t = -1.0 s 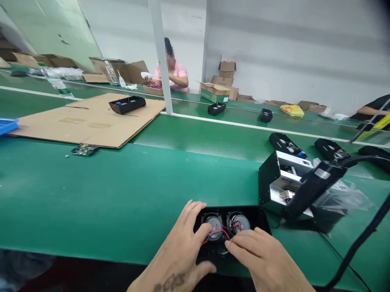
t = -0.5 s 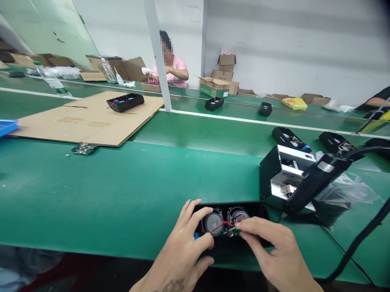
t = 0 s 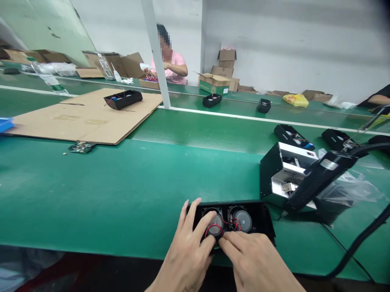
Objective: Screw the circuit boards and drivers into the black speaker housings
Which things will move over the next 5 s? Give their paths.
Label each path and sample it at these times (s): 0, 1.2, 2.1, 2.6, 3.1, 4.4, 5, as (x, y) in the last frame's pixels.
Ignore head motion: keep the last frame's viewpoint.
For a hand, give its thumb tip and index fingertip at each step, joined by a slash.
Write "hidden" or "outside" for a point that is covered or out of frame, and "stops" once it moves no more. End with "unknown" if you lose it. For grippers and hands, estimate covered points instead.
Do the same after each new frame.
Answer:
black speaker housing with two drivers: (230, 226) (227, 214) (224, 207) (224, 207) (226, 205) (225, 216) (226, 218)
black electric screwdriver: (317, 180) (317, 180) (317, 180) (317, 180) (317, 180) outside (371, 217)
left hand: (201, 244)/(211, 245) (209, 241)/(219, 228) (215, 228)/(207, 218) (215, 230)/(206, 219) (215, 229)/(206, 220) (215, 242)/(209, 234) (216, 241)/(208, 235)
right hand: (238, 254)/(220, 249) (234, 235)/(217, 235) (218, 222)/(218, 215) (216, 227)/(216, 213) (219, 223)/(212, 214) (339, 159)/(351, 171) (328, 208)/(338, 195)

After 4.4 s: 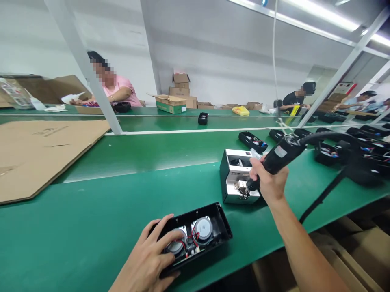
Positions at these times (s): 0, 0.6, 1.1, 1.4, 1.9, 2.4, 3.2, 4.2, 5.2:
black electric screwdriver: (276, 160) (276, 193) (265, 216) (259, 214) (249, 216) (244, 218) (269, 192) (287, 163) (267, 157)
right hand: (251, 157)/(261, 164) (256, 195)/(262, 183) (240, 221)/(253, 197) (228, 221)/(238, 199) (220, 226)/(231, 204) (219, 224)/(229, 204) (249, 195)/(253, 175) (256, 162)/(269, 160) (244, 158)/(251, 156)

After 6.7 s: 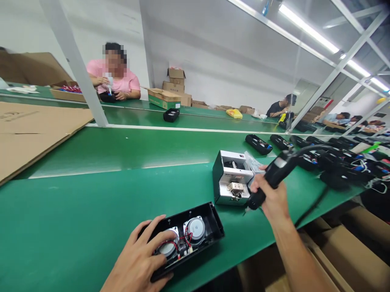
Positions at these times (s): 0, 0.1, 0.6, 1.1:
black electric screwdriver: (272, 178) (258, 187) (264, 161) (262, 203)
right hand: (256, 174)/(261, 169) (247, 182)/(252, 180) (242, 161)/(250, 162) (241, 208)/(242, 196)

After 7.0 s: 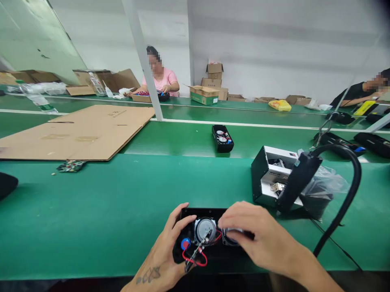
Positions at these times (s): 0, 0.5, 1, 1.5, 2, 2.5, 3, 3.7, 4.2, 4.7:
black speaker housing with two drivers: (214, 235) (214, 234) (220, 241) (221, 237) (223, 239) (223, 235) stops
small green circuit board: (197, 251) (229, 213) (243, 254) hidden hidden hidden hidden hidden hidden hidden
left hand: (195, 255)/(192, 217) (191, 260)/(194, 220) (200, 261)/(198, 250) (191, 246)/(196, 230) (203, 263)/(199, 267) (197, 257)/(208, 253) (203, 255)/(207, 254) (209, 255)/(210, 253) (210, 262)/(211, 252) (211, 262)/(210, 251)
right hand: (232, 224)/(218, 225) (234, 220)/(226, 219) (247, 249)/(236, 239) (231, 248)/(213, 256) (218, 266)/(211, 260) (223, 256)/(211, 255) (222, 259)/(209, 255) (225, 261)/(210, 258) (226, 256)/(207, 254) (232, 257)/(211, 261)

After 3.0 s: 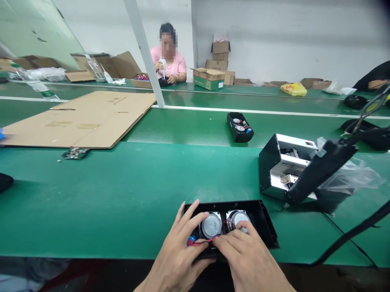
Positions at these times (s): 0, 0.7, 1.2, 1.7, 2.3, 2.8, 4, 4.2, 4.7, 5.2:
black speaker housing with two drivers: (228, 227) (227, 226) (229, 226) (226, 224) (227, 226) (227, 222) (226, 208) (226, 208) (228, 224) (227, 226)
black electric screwdriver: (317, 173) (317, 173) (317, 173) (317, 173) (317, 173) (317, 173) (317, 173) (317, 173) (317, 173) (330, 180)
left hand: (207, 244)/(210, 244) (213, 244)/(213, 242) (214, 250)/(215, 242) (215, 250)/(214, 241) (216, 248)/(214, 243) (218, 248)/(214, 241) (216, 232)/(199, 225) (217, 232)/(201, 227) (215, 252)/(211, 242) (219, 248)/(210, 245)
right hand: (226, 249)/(213, 245) (229, 252)/(213, 248) (231, 247)/(211, 244) (236, 248)/(215, 251) (231, 250)/(209, 249) (230, 245)/(211, 240) (222, 226)/(221, 228) (222, 225)/(216, 225) (295, 196)/(311, 180) (295, 179)/(302, 175)

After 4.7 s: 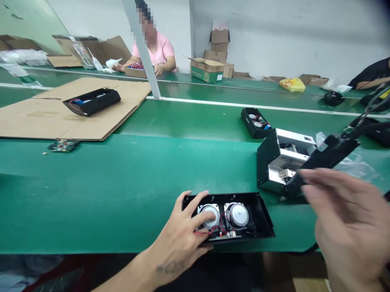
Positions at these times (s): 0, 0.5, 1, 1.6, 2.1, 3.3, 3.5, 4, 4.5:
black electric screwdriver: (319, 164) (328, 174) (389, 147) outside outside outside (380, 145) (374, 198) outside
left hand: (213, 244)/(209, 235) (217, 240)/(209, 238) (224, 236)/(217, 231) (223, 237)/(217, 231) (224, 237)/(217, 232) (223, 236)/(217, 230) (223, 237)/(217, 230) (223, 236)/(217, 229) (222, 236)/(214, 231)
right hand: (295, 190)/(312, 174) (294, 173)/(300, 169) (336, 143)/(354, 141) outside (335, 226)/(348, 216) outside (327, 140)/(341, 145) (354, 199)/(335, 182) (342, 139)/(355, 142)

